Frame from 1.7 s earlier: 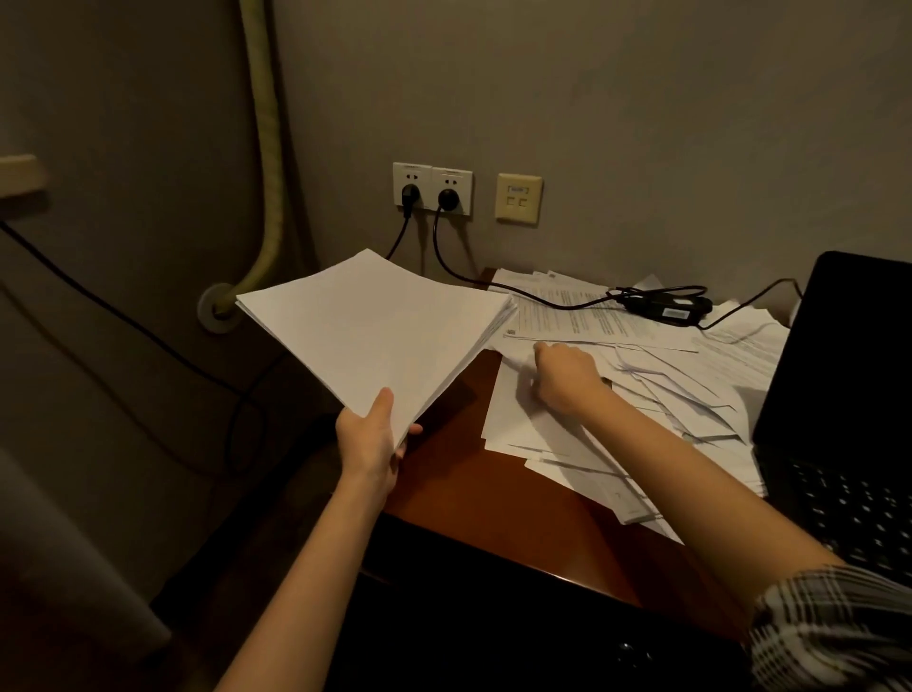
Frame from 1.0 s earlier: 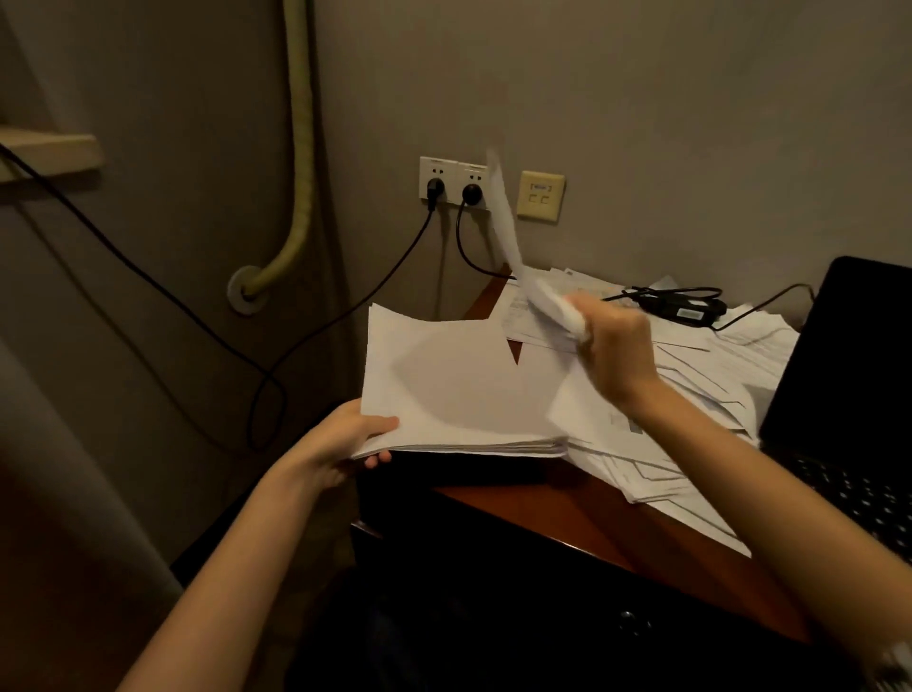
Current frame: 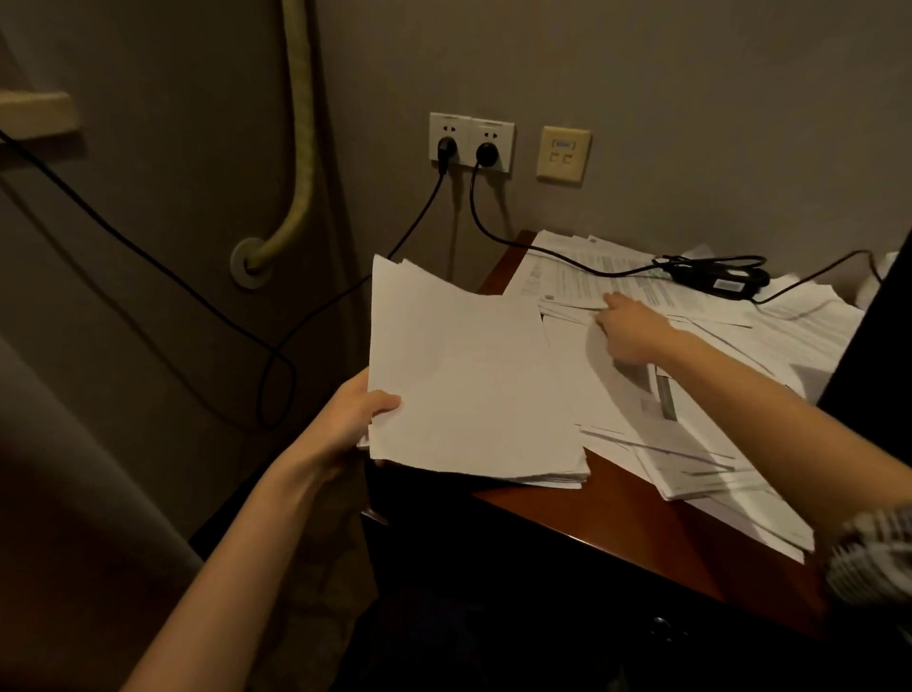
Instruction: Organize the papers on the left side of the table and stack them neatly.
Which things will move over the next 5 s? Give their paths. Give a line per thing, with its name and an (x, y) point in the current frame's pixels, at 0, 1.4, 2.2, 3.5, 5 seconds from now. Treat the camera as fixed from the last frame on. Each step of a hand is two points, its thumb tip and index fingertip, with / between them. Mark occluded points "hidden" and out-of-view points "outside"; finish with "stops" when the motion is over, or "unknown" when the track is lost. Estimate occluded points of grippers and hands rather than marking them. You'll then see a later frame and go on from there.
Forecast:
thick stack of white papers: (470, 382) (485, 401) (484, 385) (450, 309) (505, 429)
printed sheet with QR code: (620, 285) (496, 220) (501, 392) (457, 313) hidden
sheet with gray stripe and red stamp: (641, 392) (641, 392) (641, 392) (600, 386) (542, 356)
left hand: (396, 396)/(414, 371) (418, 414)/(418, 384) (421, 379)/(434, 357) (435, 363)/(425, 353) (456, 379)/(474, 402)
right hand: (616, 337)/(602, 313) (595, 246)/(573, 238) (597, 354)/(617, 330) (596, 428)/(581, 375) (585, 409)/(585, 427)

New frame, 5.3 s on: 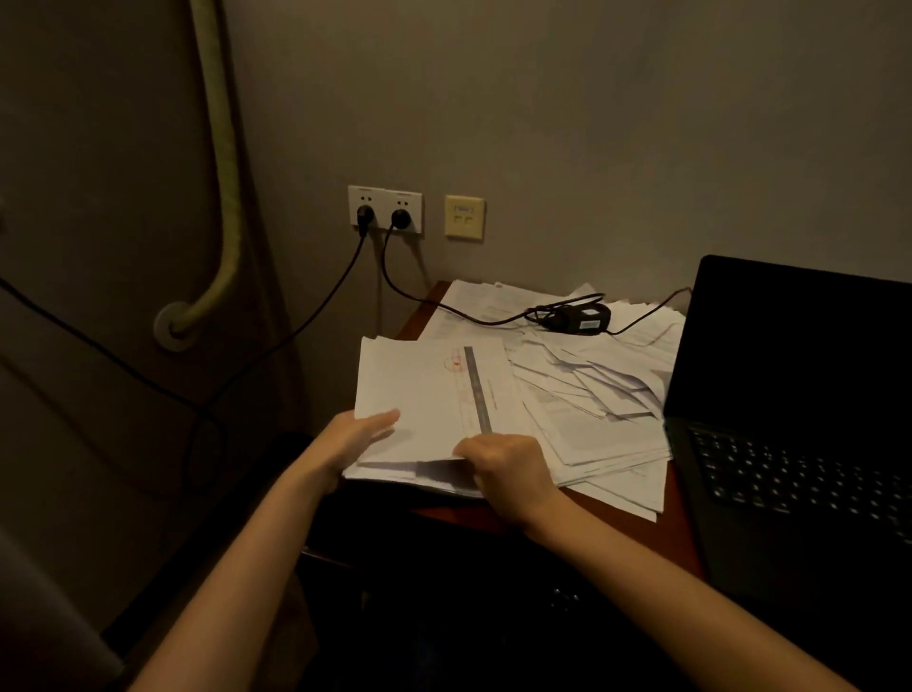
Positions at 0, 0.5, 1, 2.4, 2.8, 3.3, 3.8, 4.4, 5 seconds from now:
thick stack of white papers: (425, 428) (416, 375) (411, 342) (454, 373) (460, 445) (472, 415) (526, 263) (502, 306) (449, 348)
sheet with gray stripe and red stamp: (435, 399) (422, 369) (410, 338) (455, 368) hidden hidden hidden hidden hidden
sheets with face drawing and dense print: (591, 435) (591, 435) (571, 427) (594, 273) (489, 355) (490, 407) hidden hidden hidden
left hand: (398, 409)/(394, 417) (382, 421)/(369, 395) (393, 395)/(383, 381) (419, 410)/(411, 389) (411, 402)/(429, 412) (433, 422)/(427, 399) (439, 323)/(423, 297) (455, 320)/(436, 304) (392, 401)/(393, 396)
right hand: (460, 452)/(466, 467) (549, 456)/(556, 405) (575, 474)/(559, 443) (648, 226)/(647, 239) (519, 392)/(492, 380) (535, 410)/(546, 382) (569, 323)/(588, 311) (547, 344)/(557, 336) (513, 402)/(509, 393)

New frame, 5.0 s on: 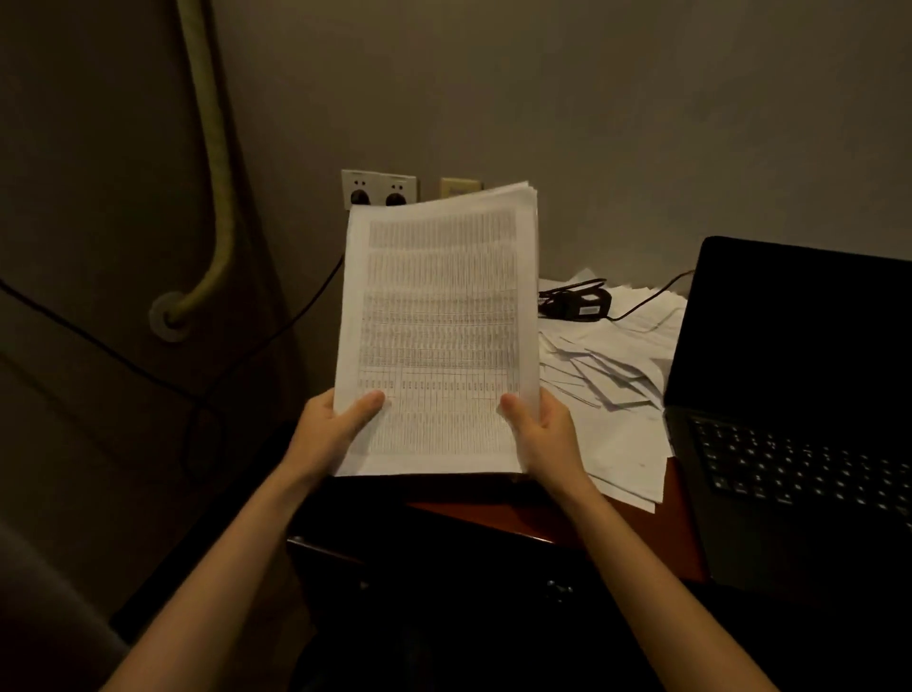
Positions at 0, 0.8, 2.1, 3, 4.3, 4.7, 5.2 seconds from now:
thick stack of white papers: (439, 335) (423, 301) (379, 442) (389, 427) (406, 455) (385, 433) (365, 482)
few blank white sheets: (613, 449) (613, 449) (613, 449) (543, 423) (393, 457) (376, 442) (347, 520)
few printed text sheets: hidden hidden hidden hidden (595, 439) (580, 462) (572, 457)
left hand: (381, 391)/(381, 385) (306, 186)/(316, 216) (336, 444)/(336, 436) (346, 426)/(350, 413) (356, 436)/(357, 427) (329, 431)/(331, 424) (296, 484)/(308, 469)
right hand: (506, 391)/(502, 381) (480, 344)/(500, 319) (539, 489)/(500, 425) (541, 418)/(527, 398) (505, 433)/(533, 406) (488, 547)/(520, 461) (570, 500)/(544, 491)

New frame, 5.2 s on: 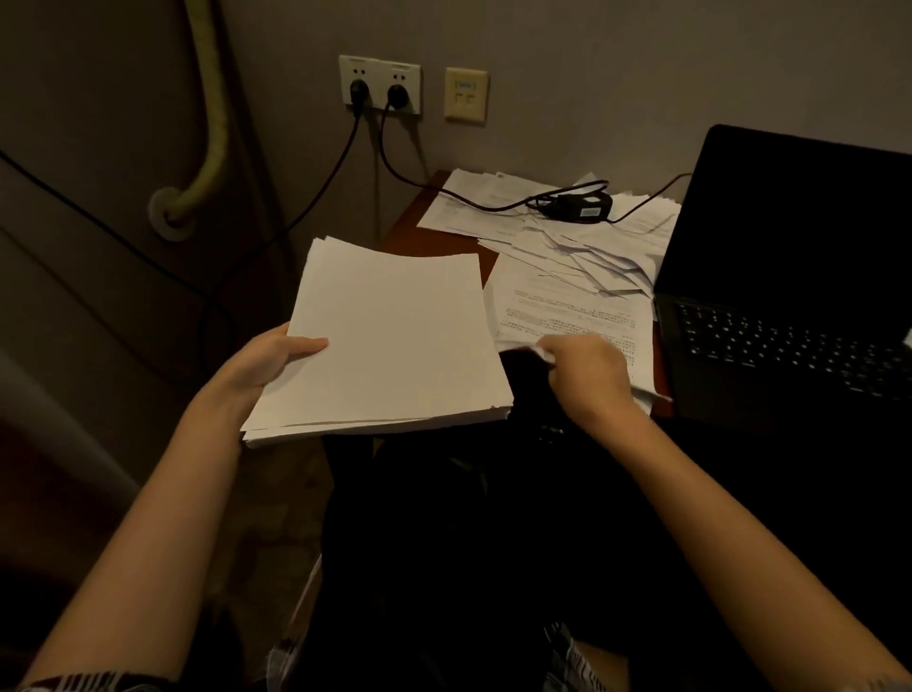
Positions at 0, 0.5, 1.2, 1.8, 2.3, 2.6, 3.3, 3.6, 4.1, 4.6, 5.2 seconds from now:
thick stack of white papers: (388, 340) (394, 409) (470, 151) (498, 145) (459, 291) (478, 283) (473, 297) (476, 307) (476, 307) (477, 310) (484, 313)
few printed text sheets: (570, 321) (436, 327) (493, 140) hidden hidden hidden hidden hidden hidden hidden hidden
fanned bunch of printed documents: (598, 260) (598, 260) (598, 260) (598, 260) (598, 260) (598, 260) (587, 239) (598, 181) (516, 171) (509, 294) (503, 307)
left hand: (326, 341)/(335, 329) (323, 303)/(367, 330) (404, 182)/(385, 151) (457, 168)/(450, 157) (428, 266)/(432, 257) (442, 258)/(449, 241) (437, 272)/(441, 244) (439, 271)/(441, 226) (418, 225)/(442, 242) (444, 276)/(437, 243) (442, 279)/(440, 245)
right hand: (566, 355)/(544, 351) (443, 385)/(426, 389) (544, 176)/(547, 158) (537, 178)/(543, 164) (507, 274)/(502, 275) (603, 256)/(608, 228) (606, 231)/(601, 227) (648, 135)/(640, 140) (556, 129)/(552, 147) (488, 348)/(505, 350) (607, 310)/(612, 314)

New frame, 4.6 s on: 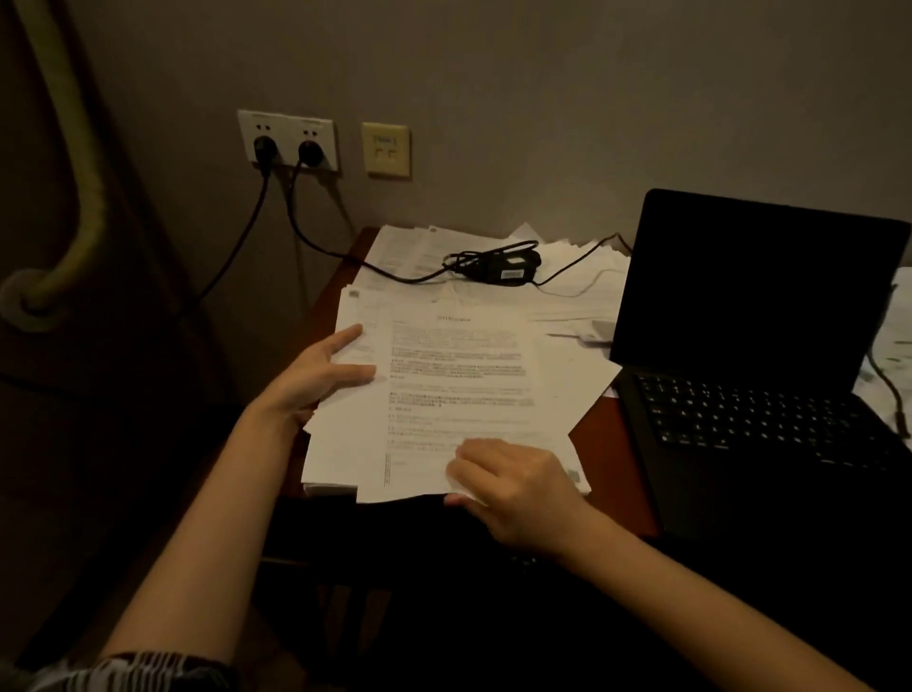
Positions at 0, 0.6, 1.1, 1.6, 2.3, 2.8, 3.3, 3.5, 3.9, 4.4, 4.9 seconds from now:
thick stack of white papers: (420, 407) (429, 410) (417, 442) (409, 362) (420, 199) (419, 226) (404, 209) (411, 239) (422, 325) (406, 373) (397, 357)
fanned bunch of printed documents: (456, 392) (452, 409) (435, 448) (416, 367) hidden hidden hidden hidden hidden hidden hidden
left hand: (377, 376)/(366, 330) (375, 379)/(369, 335) (372, 421)/(374, 373) (347, 357)/(340, 307) (350, 129)/(318, 109) (320, 68)/(313, 110) (319, 188)/(320, 186) (349, 267)/(345, 258) (372, 333)/(381, 333) (355, 366)/(365, 336) (353, 357)/(363, 332)
right hand: (438, 486)/(459, 474) (567, 401)/(573, 401) (545, 386)/(548, 391) (484, 355)/(490, 357) (494, 195)/(498, 184) (480, 193)/(521, 157) (474, 235)/(478, 219) (466, 288)/(466, 276) (479, 347)/(470, 335) (531, 333)/(522, 302) (503, 313)/(507, 299)

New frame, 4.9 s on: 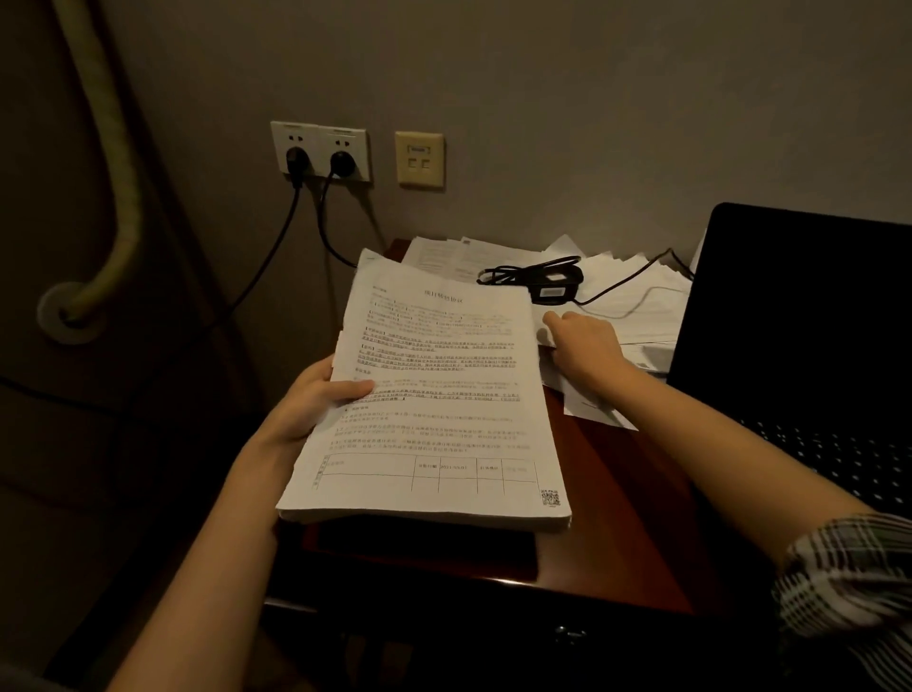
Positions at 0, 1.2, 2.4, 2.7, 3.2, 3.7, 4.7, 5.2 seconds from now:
thick stack of white papers: (430, 392) (454, 467) stops
bunch of blank white papers: (598, 342) (511, 198) (507, 251) (506, 270) (501, 278) (461, 404) (451, 447) (451, 447)
creased white sheet: hidden hidden (741, 304) (741, 304) (741, 304) (741, 304) (624, 254) (509, 407)
left hand: (383, 391)/(394, 361) (424, 383)/(387, 336) (447, 218)/(395, 170) (434, 308)/(419, 291) (446, 280)/(420, 263) (396, 345)/(385, 346) (519, 397)/(512, 361) (336, 309)/(348, 320)
right hand: (544, 337)/(548, 321) (631, 135)/(621, 175) (567, 256)/(568, 246) (561, 303)/(567, 296) (566, 335)/(539, 342) (523, 406)/(523, 384) (672, 259)/(657, 253) (510, 382)/(507, 390)

